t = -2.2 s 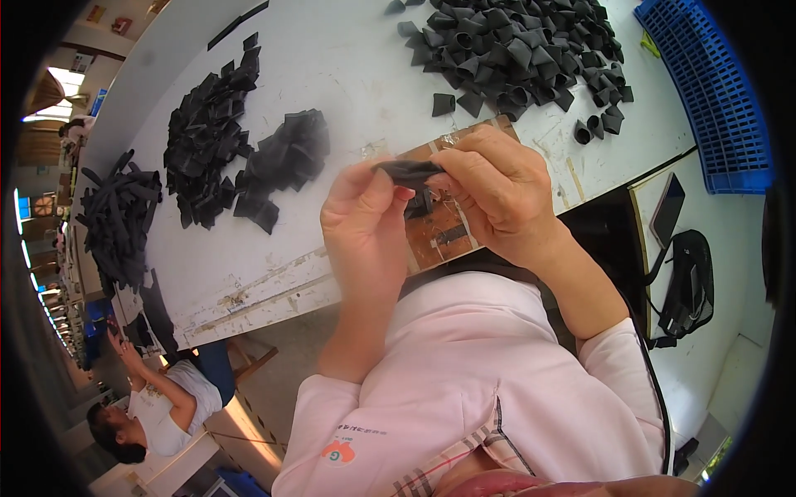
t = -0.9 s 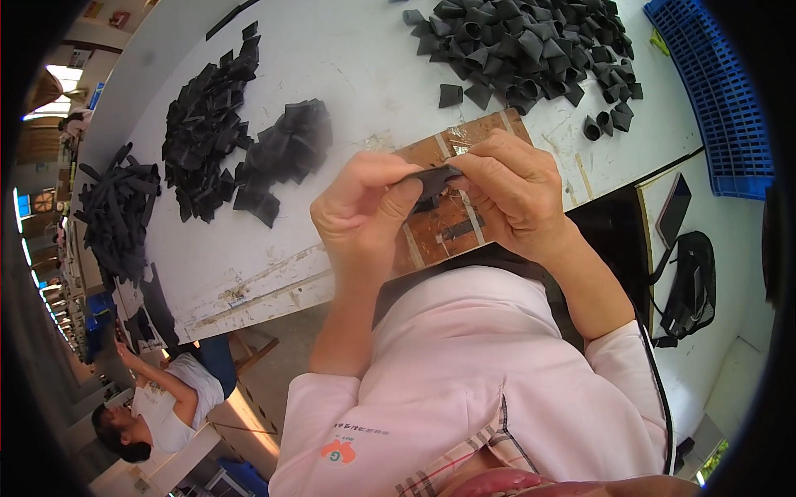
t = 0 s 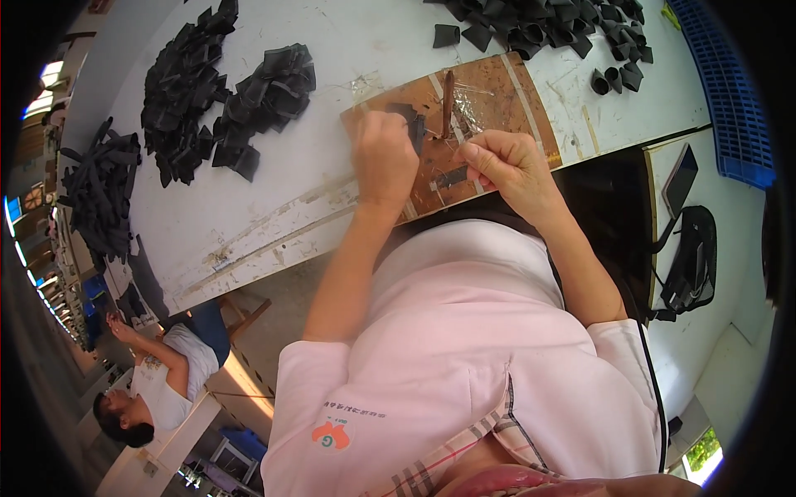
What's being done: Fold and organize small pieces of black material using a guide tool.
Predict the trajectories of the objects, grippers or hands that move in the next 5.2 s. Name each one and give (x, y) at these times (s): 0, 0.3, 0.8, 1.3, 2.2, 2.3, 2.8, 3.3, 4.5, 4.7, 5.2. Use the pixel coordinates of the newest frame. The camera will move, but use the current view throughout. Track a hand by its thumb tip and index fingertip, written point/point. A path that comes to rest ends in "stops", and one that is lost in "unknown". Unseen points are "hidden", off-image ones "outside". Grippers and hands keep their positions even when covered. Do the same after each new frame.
small black fabric piece: (403, 118) (435, 150) (434, 162) (432, 133) (439, 108) (447, 102) (460, 105) (418, 97) (430, 94) (431, 91) (455, 90)
left hand: (408, 131)/(401, 127) (421, 180)/(423, 169) (413, 158)/(420, 157) (421, 147)/(421, 147) (399, 93)/(409, 70) (412, 97)/(418, 72) (444, 94)/(431, 58) (359, 103)/(373, 85) (434, 102)/(432, 87) (408, 91)/(407, 70) (436, 93)/(435, 81)
right hand: (466, 146)/(460, 162) (432, 155)/(427, 168) (448, 172)/(445, 149) (453, 156)/(448, 147) (452, 65)/(460, 113) (452, 60)/(465, 105) (467, 83)/(476, 82) (456, 111)/(468, 95) (457, 106)/(456, 88) (467, 112)/(472, 100) (463, 105)/(452, 102)

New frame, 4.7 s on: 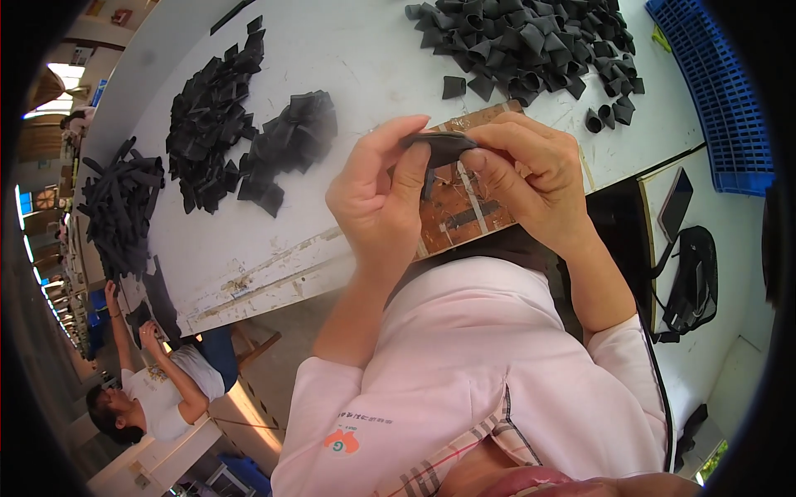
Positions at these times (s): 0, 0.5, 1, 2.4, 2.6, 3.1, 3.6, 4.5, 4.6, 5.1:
small black fabric piece: (440, 147) (460, 145) (485, 67) hidden hidden hidden hidden hidden hidden hidden
small black fabric piece: hidden hidden (418, 180) (422, 191) (426, 193) (443, 195) (455, 190) (460, 159) (466, 160) (436, 158)
left hand: (422, 147)/(421, 130) (445, 148)/(443, 138) (406, 145)/(401, 137) (422, 204)/(420, 200) (432, 206)/(428, 205) (441, 201)/(432, 183) (437, 176)/(434, 162) (442, 139)/(416, 105) (473, 160)/(465, 137) (393, 159)/(404, 147)
right hand: (469, 163)/(474, 153) (466, 156)/(458, 154) (478, 94)/(475, 103) (435, 192)/(436, 208) (441, 206)/(447, 192) (467, 186)/(466, 185) (475, 161)/(477, 189) (478, 135)/(487, 122) (470, 176)/(485, 134) (461, 168)/(467, 153)

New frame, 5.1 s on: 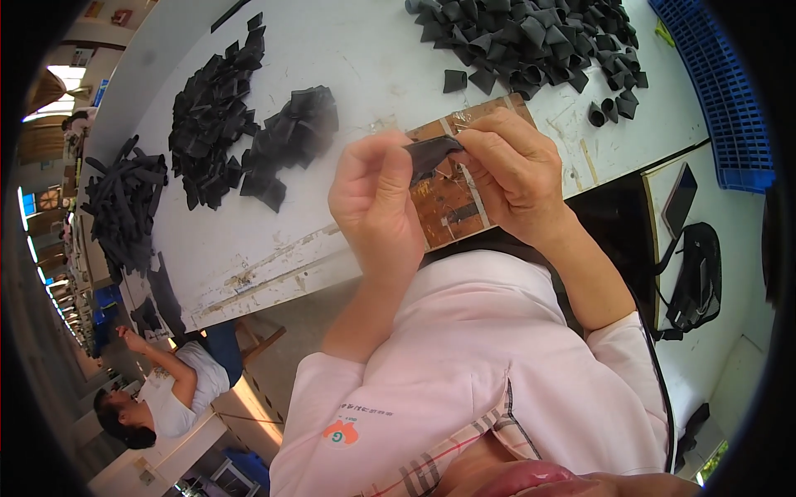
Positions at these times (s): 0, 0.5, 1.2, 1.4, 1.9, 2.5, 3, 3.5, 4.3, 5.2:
small black fabric piece: hidden hidden (409, 157) (399, 155) (455, 189) (446, 198) (441, 182) (457, 187) (441, 158) (442, 159)
left hand: (388, 154)/(400, 143) (400, 143)/(411, 132) (393, 157)/(381, 152) (382, 155)/(376, 155) (422, 193)/(429, 183) (437, 195)/(437, 189) (430, 180)/(420, 165) (434, 180)/(436, 169) (416, 151)/(420, 124) (426, 143)/(423, 129)
right hand: (458, 162)/(464, 147) (467, 163)/(470, 153) (467, 146)/(463, 150) (464, 166)/(467, 170) (460, 167)/(447, 180) (457, 180)/(474, 168) (456, 186)/(458, 177) (472, 158)/(470, 184) (442, 123)/(456, 156) (431, 184)/(452, 140)

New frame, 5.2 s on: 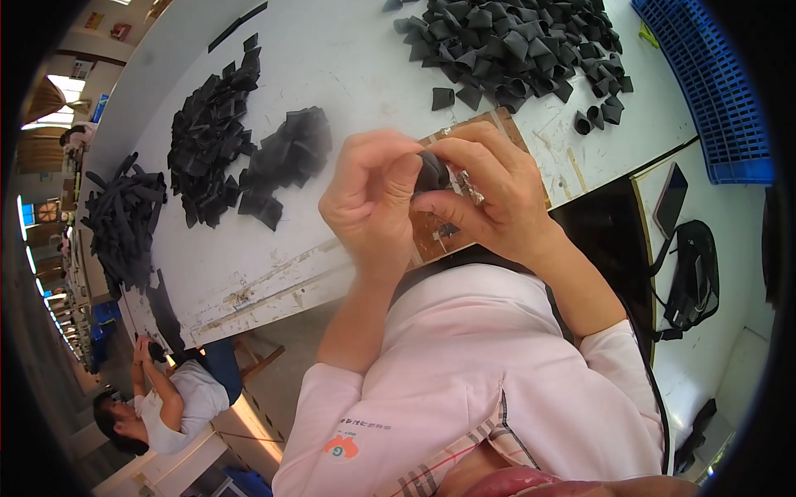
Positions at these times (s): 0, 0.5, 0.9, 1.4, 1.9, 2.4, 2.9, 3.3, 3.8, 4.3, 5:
small black fabric piece: (430, 173) (409, 160) (424, 169) (432, 159) hidden hidden hidden hidden hidden hidden hidden
small black fabric piece: hidden hidden hidden hidden (409, 180) (409, 172) (466, 194) (471, 193) (470, 197) (463, 193) (461, 202)
left hand: (414, 158)/(412, 145) (365, 158)/(375, 151) (395, 163)/(396, 146) (423, 160)/(421, 156) (401, 195)/(380, 173) (412, 195)/(413, 192) (462, 200)/(460, 204) (459, 199)/(455, 201) (460, 203)/(456, 202) (448, 203)/(445, 200) (449, 215)/(445, 201)
right hand: (421, 197)/(440, 154) (438, 166)/(436, 151) (440, 161)/(441, 156) (439, 169)/(447, 162) (492, 125)/(474, 138) (462, 203)/(458, 214) (461, 191)/(463, 188) (472, 185)/(480, 192) (474, 190)/(479, 197) (471, 187)/(471, 187) (471, 194)/(469, 197)

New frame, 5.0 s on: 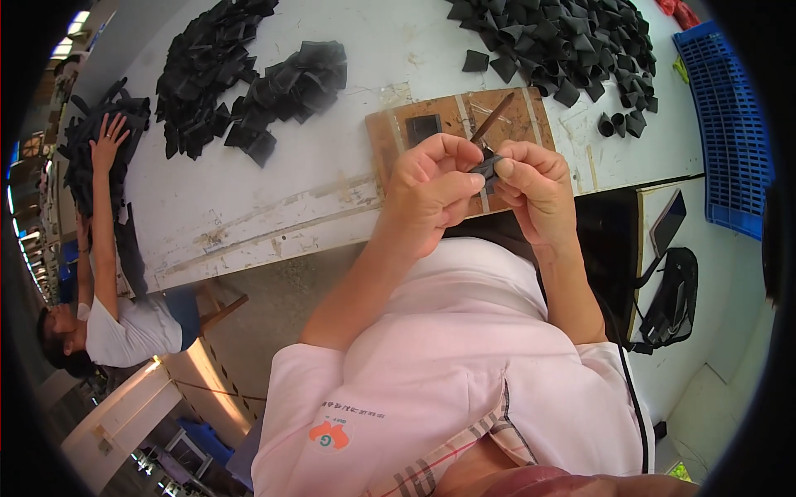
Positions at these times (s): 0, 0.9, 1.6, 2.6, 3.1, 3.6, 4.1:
small black fabric piece: (486, 169) (482, 116) (484, 120) (459, 114) (486, 106) (500, 120) (484, 152)
left hand: (477, 179)/(474, 163) (442, 89)/(455, 76) (468, 106)/(457, 64) (419, 108)/(430, 96) (486, 108)/(490, 100) (490, 151)/(478, 120) (480, 168)/(472, 161)
right hand: (502, 163)/(499, 165) (510, 82)/(503, 118) (509, 96)/(505, 113) (489, 122)/(504, 114) (491, 119)/(508, 121) (533, 133)/(511, 154) (495, 184)/(512, 168)

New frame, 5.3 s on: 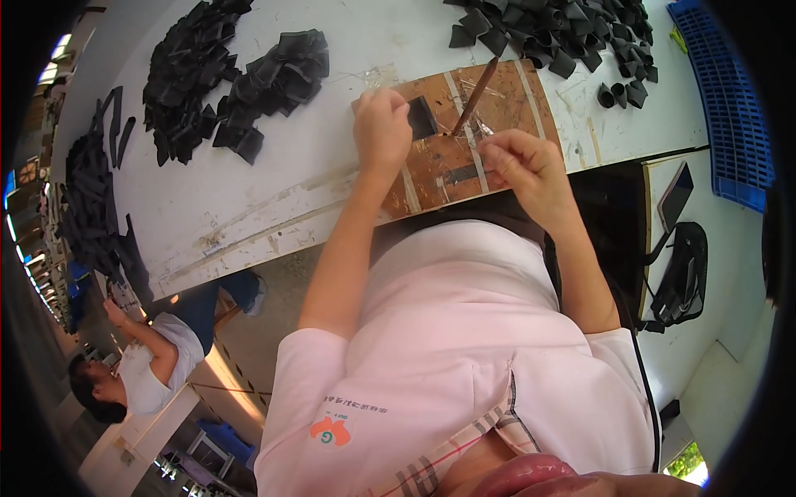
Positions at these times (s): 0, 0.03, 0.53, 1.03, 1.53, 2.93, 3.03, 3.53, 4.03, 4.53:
small black fabric piece: (420, 118) (422, 122) (462, 159) (453, 165) (448, 148) (481, 98) (478, 90) (479, 86) (451, 88) (471, 86)
left hand: (408, 110)/(396, 102) (408, 113)/(397, 106) (429, 148)/(424, 141) (436, 155)/(437, 154) (448, 163)/(446, 161) (451, 90)/(447, 85) (451, 85)/(443, 75) (449, 66)/(451, 60) (408, 84)/(419, 77) (435, 94)/(431, 97)
right hand: (497, 142)/(493, 128) (475, 165)/(475, 150) (454, 172)/(466, 169) (461, 180)/(469, 163) (460, 164)/(463, 152) (491, 66)/(493, 100) (501, 64)/(494, 97) (462, 120)/(492, 74) (481, 98)/(494, 89) (501, 80)/(507, 80)

